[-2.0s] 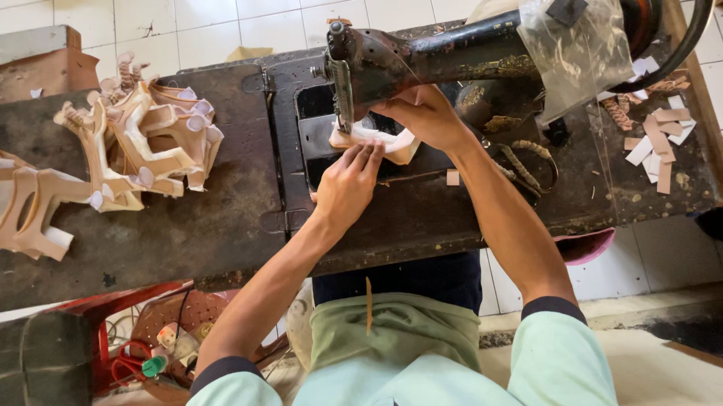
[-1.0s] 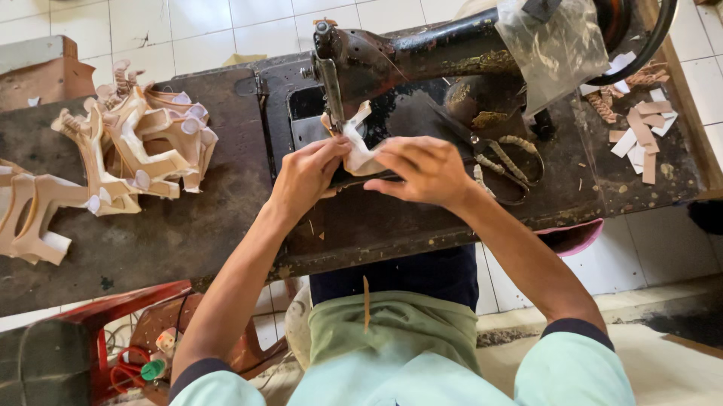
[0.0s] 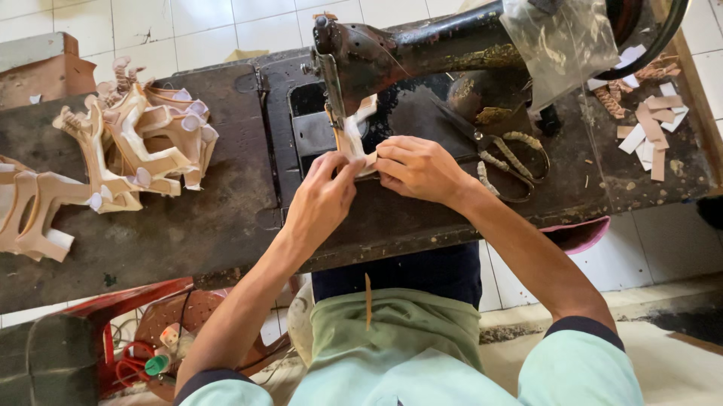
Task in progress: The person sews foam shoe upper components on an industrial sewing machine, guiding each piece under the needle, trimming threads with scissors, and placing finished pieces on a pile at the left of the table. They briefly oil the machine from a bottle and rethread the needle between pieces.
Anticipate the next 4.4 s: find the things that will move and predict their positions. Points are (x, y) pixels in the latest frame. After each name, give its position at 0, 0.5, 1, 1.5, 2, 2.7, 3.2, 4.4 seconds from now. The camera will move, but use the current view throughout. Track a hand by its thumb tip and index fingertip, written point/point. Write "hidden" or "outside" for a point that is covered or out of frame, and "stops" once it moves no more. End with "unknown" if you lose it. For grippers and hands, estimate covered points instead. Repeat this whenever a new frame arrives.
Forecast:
beige and white shoe upper piece: (352, 141) (353, 137) (355, 133) (357, 122) (348, 125) (312, 113) (306, 140) (303, 101)
left hand: (350, 183)/(360, 161) (342, 170)/(355, 151) (338, 156)/(352, 139) (343, 157)/(345, 141) (343, 142)/(326, 115) (334, 147)/(322, 131) (348, 150)/(334, 138) (287, 100)/(273, 86)
right hand: (381, 172)/(377, 161) (383, 161)/(376, 152) (383, 157)/(375, 145) (378, 166)/(368, 155) (362, 101)/(377, 119) (365, 101)/(353, 90) (365, 100)/(353, 90) outside

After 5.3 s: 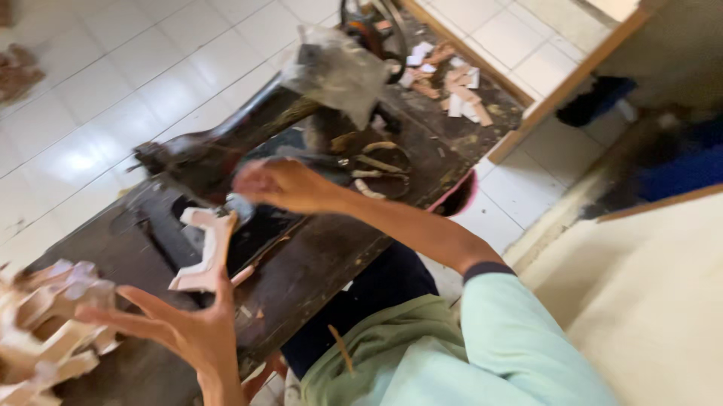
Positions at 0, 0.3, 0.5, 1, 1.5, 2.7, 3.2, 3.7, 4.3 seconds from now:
scissors with wrapped handles: (364, 168) (364, 168) (364, 168) (364, 168) (364, 168) (355, 269) (360, 193) (343, 178) (343, 178)
braided tan strap with round end: hidden hidden hidden hidden (430, 134) (251, 214) (259, 208) (305, 238) hidden
small white round patch: hidden hidden hidden hidden hidden hidden hidden (290, 224) (315, 234)
left hand: (217, 272)/(122, 287) (281, 266)/(262, 246) (294, 259)/(286, 242) (288, 257)/(280, 243) (340, 226)/(334, 207) (237, 229)/(220, 220) (254, 227)/(235, 204) (299, 235)/(302, 224) (322, 259)/(319, 247)
right hand: (243, 197)/(238, 190) (431, 112)/(421, 100) (464, 62)/(459, 52) (434, 50)/(430, 51) (447, 115)/(446, 114) (341, 284)/(338, 267) (360, 212)/(367, 183) (308, 233)/(298, 225) (324, 220)/(329, 212)

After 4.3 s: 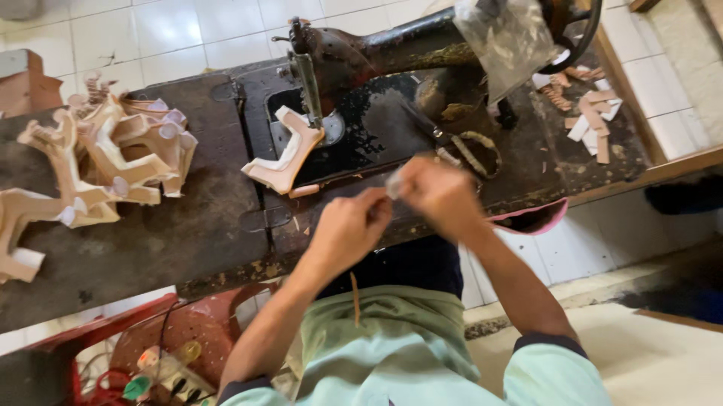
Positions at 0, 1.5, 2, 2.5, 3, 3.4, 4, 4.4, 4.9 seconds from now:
beige and white shoe upper piece: (290, 156) (297, 131) (290, 131) (291, 126) (284, 124) (288, 128) (339, 167) (338, 159) (341, 149)
small white round patch: (393, 184) (320, 136) (317, 133) (317, 134) hidden hidden hidden (313, 133) (314, 134)
left hand: (385, 210)/(387, 198) (317, 162)/(312, 150) (316, 161)/(321, 132) (311, 156)/(320, 135) (300, 147)/(307, 134) (320, 156)/(315, 139) (320, 148)/(314, 136) (307, 140)/(298, 125) (308, 149)/(303, 130)
right hand: (408, 176)/(416, 170) (336, 144)/(335, 128) (457, 32)/(460, 26) (437, 71)/(452, 53) (344, 85)/(339, 67) (348, 103)/(344, 103) (345, 103)/(339, 95) (350, 105)/(343, 105) (346, 102)/(338, 102)

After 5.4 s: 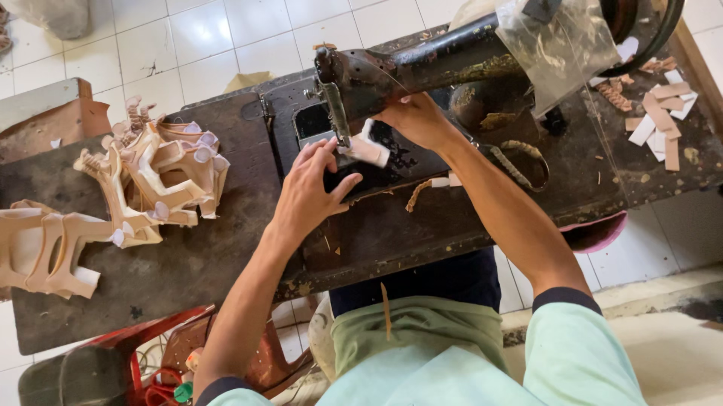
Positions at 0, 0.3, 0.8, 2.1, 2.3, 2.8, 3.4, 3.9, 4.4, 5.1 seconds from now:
beige and white shoe upper piece: (359, 148) (349, 139) (344, 132) (302, 141) (320, 145) (336, 161) (367, 168) (369, 163) (362, 183) (331, 181)
small white round patch: (342, 150) (343, 150) hidden hidden hidden hidden (342, 143) (342, 146) (326, 163) (293, 171)
black sewing machine handwheel: (635, 16) (635, 16) (635, 16) (635, 16) (635, 16) (635, 16) (635, 16) (635, 16) outside (631, 9)
left hand: (358, 177)/(333, 139) (358, 176)/(335, 160) (334, 153)/(336, 134) (336, 165)/(330, 140) (344, 176)/(334, 150) (386, 185)/(356, 161) (337, 154)/(318, 154) (336, 156)/(321, 160) (322, 175)/(308, 183) (300, 180)/(283, 171)
right hand: (372, 112)/(366, 108) (374, 113)/(367, 110) (374, 108)/(364, 105) (378, 108)/(376, 117) (378, 109)/(369, 110) (576, 85)/(568, 78) (507, 81)/(503, 67) (351, 94)/(341, 65) outside (469, 158)/(472, 164)

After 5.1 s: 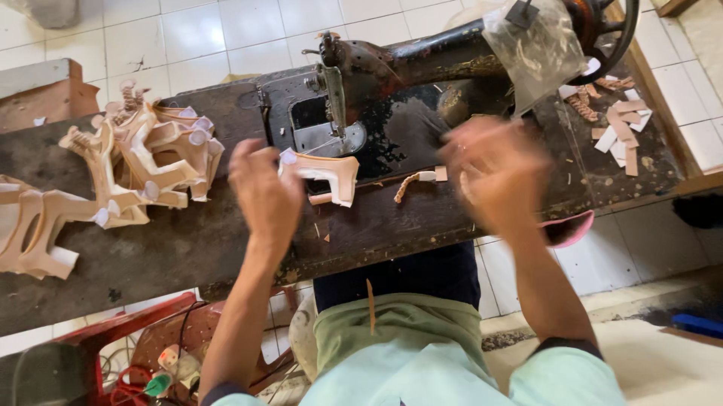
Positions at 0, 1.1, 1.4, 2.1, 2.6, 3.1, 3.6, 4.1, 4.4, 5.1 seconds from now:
beige and white shoe upper piece: (324, 170) (301, 154) (300, 153) (302, 153) (302, 153) (305, 138) (303, 139) (303, 126) stops
braided tan strap with round end: (410, 180) (367, 142) (362, 140) (356, 150) (355, 148) (360, 140) (352, 147) (361, 136) stops
small white round patch: (288, 158) (282, 140) (282, 140) (283, 140) (282, 139) (288, 121) (289, 122) (292, 109) stops
left hand: (294, 167)/(278, 157) (348, 170)/(336, 157) (348, 169)/(337, 161) (347, 176)/(339, 173) (346, 175)/(341, 160) (336, 173)/(342, 152) (337, 177)/(342, 152) (334, 185)/(340, 146) (333, 164)/(342, 139) (332, 172)/(343, 141)
right hand: (456, 148)/(459, 155) (365, 144)/(372, 129) (356, 144)/(364, 129) (361, 145)/(363, 142) (357, 144)/(358, 140) (383, 156)/(377, 137) (375, 153)/(361, 143) (584, 4)/(583, 6) (621, 3)/(617, 13) (625, 20)/outside

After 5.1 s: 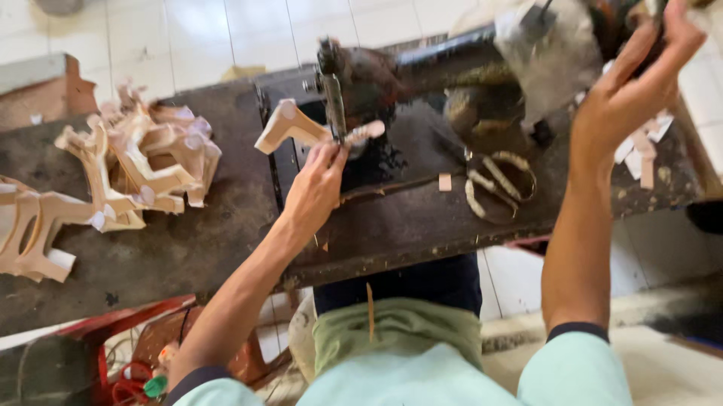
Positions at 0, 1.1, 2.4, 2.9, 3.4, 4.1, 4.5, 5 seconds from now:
beige and white shoe upper piece: (299, 127) (304, 117) (301, 111) (341, 157) (352, 163) stops
braided tan strap with round end: (363, 134) (357, 140) (367, 125) (349, 125) (329, 126) stops
small white round patch: (287, 109) (299, 96) hidden hidden hidden hidden hidden hidden
small tan rectangular tab: (445, 182) (445, 182) (445, 182) (445, 182) (420, 175) (362, 148) (346, 152) (343, 151)
left hand: (333, 177)/(344, 145) (327, 161)/(333, 149) (315, 135)/(315, 115) (328, 162)/(323, 153) (342, 172)/(345, 151) (339, 176)/(343, 153) (344, 173)/(341, 162) (341, 179)/(338, 168)
right hand: (650, 26)/outside (370, 144)/(371, 139) (374, 117)/(379, 124) (430, 141)/(431, 147) (421, 175)/(423, 168) (369, 144)/(367, 143) (356, 150)/(368, 140) (351, 146)/(373, 141)

